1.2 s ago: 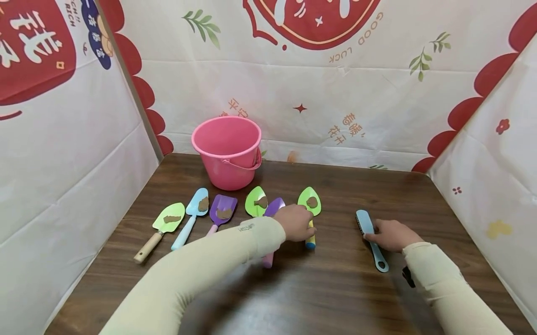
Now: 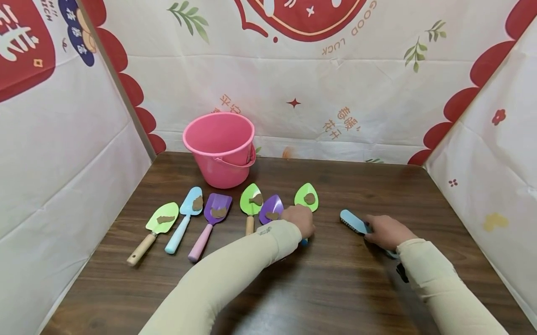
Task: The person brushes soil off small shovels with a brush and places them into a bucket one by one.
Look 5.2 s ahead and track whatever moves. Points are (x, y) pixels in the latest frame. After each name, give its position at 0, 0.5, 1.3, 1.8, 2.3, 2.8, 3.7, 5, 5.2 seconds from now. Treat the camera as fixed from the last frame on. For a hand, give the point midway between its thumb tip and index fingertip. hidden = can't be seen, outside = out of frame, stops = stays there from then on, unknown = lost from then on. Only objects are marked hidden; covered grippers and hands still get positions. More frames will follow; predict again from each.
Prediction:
green shovel with yellow handle: (305, 207) (305, 205) (293, 196) (286, 196) (284, 198) (283, 200) stops
light blue brush: (365, 231) (362, 225) (355, 207) (334, 197) (310, 198) (310, 198) (325, 194) (319, 198) (325, 197)
left hand: (317, 227) (313, 222) (294, 207) (285, 207) (284, 208) (283, 210) stops
right hand: (372, 231) (370, 229) (364, 210) (343, 201) (321, 202) (322, 203) (335, 198) (329, 203) (336, 202)

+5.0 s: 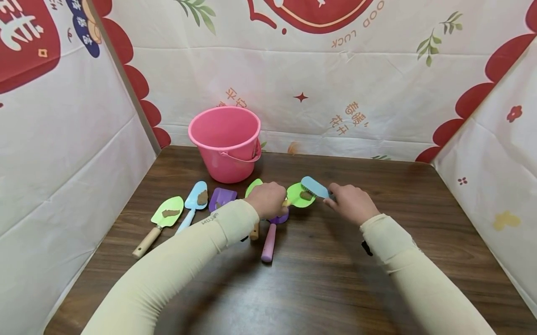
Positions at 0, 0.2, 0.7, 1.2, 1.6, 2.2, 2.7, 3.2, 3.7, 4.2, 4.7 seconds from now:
light blue brush: (326, 195) (332, 194) (322, 192) (318, 198) (326, 196) (323, 194) (317, 200) (322, 198) (326, 196) (339, 191) (320, 197)
right hand: (336, 199) (342, 199) (332, 198) (329, 205) (337, 203) (334, 201) (329, 207) (335, 206) (336, 202) (349, 197) (333, 204)

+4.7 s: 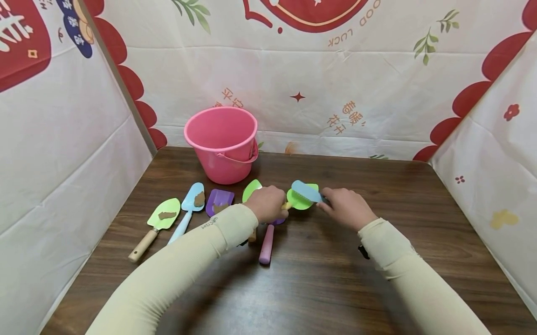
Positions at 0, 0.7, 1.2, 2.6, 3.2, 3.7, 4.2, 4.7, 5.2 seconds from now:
green shovel with yellow handle: (290, 203) (289, 203) (288, 197) (289, 193) (290, 192) (293, 195) stops
light blue brush: (318, 197) (327, 196) (347, 192) (363, 196) (355, 192) (327, 192) (321, 195) (329, 193) (346, 188)
left hand: (290, 212) (288, 212) (287, 208) (291, 201) (289, 202) (294, 203) stops
right hand: (330, 205) (338, 201) (356, 197) (372, 200) (363, 195) (336, 197) (331, 203) (339, 199) (355, 195)

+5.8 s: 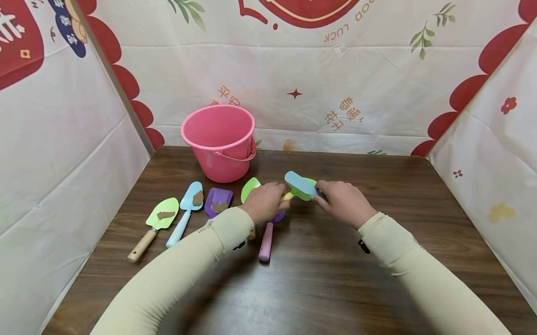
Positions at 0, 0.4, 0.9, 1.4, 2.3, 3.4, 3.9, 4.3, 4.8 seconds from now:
light blue brush: (313, 191) (318, 191) (342, 187) (337, 183) (326, 190) (314, 196) (331, 191) (337, 184) (316, 194)
right hand: (325, 198) (327, 198) (351, 191) (347, 189) (335, 196) (324, 202) (339, 196) (345, 192) (327, 201)

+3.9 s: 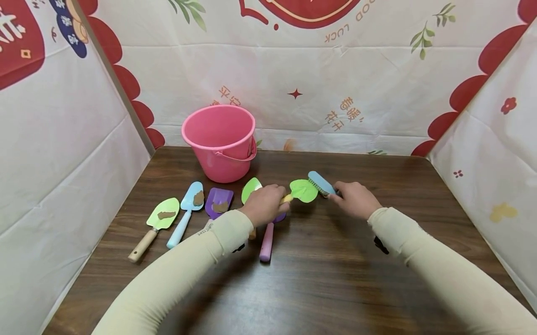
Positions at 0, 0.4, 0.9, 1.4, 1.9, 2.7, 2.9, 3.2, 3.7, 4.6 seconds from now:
green shovel with yellow handle: (293, 196) (292, 195) (292, 197) (292, 196) (294, 195) (292, 193) (286, 191) (271, 184) (234, 145) (211, 136)
light blue brush: (331, 191) (338, 184) (317, 194) (336, 191) (317, 194) (350, 191) (364, 195) (380, 202) (386, 219) (387, 225)
left hand: (294, 204) (293, 202) (294, 204) (294, 204) (296, 204) (293, 201) (286, 199) (271, 192) (230, 154) (211, 131)
right hand: (339, 196) (346, 192) (328, 201) (346, 196) (329, 201) (360, 196) (373, 199) (388, 209) (395, 225) (396, 233)

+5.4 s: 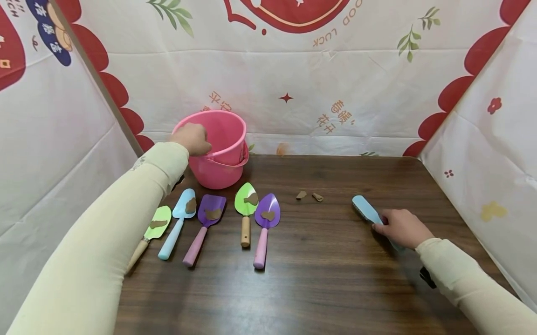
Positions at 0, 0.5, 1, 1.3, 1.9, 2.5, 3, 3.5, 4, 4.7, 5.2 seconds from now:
light blue brush: (377, 220) (373, 217) (370, 216) (368, 215) (363, 212) (347, 212) (345, 211) (345, 206) (332, 201) (303, 206) (306, 202)
pointed purple shovel with pink handle: (264, 229) (264, 229) (264, 229) (264, 229) (264, 229) (265, 228) (265, 228) (270, 213) (273, 202) (278, 205) (278, 204)
left hand: (212, 147) (226, 150) (230, 147) (230, 134) (258, 189) (273, 238) (274, 238) (276, 221) (277, 210) (283, 215) (284, 214)
right hand: (387, 228) (383, 224) (381, 224) (379, 222) (373, 219) (356, 218) (353, 217) (353, 212) (342, 208) (314, 213) (318, 209)

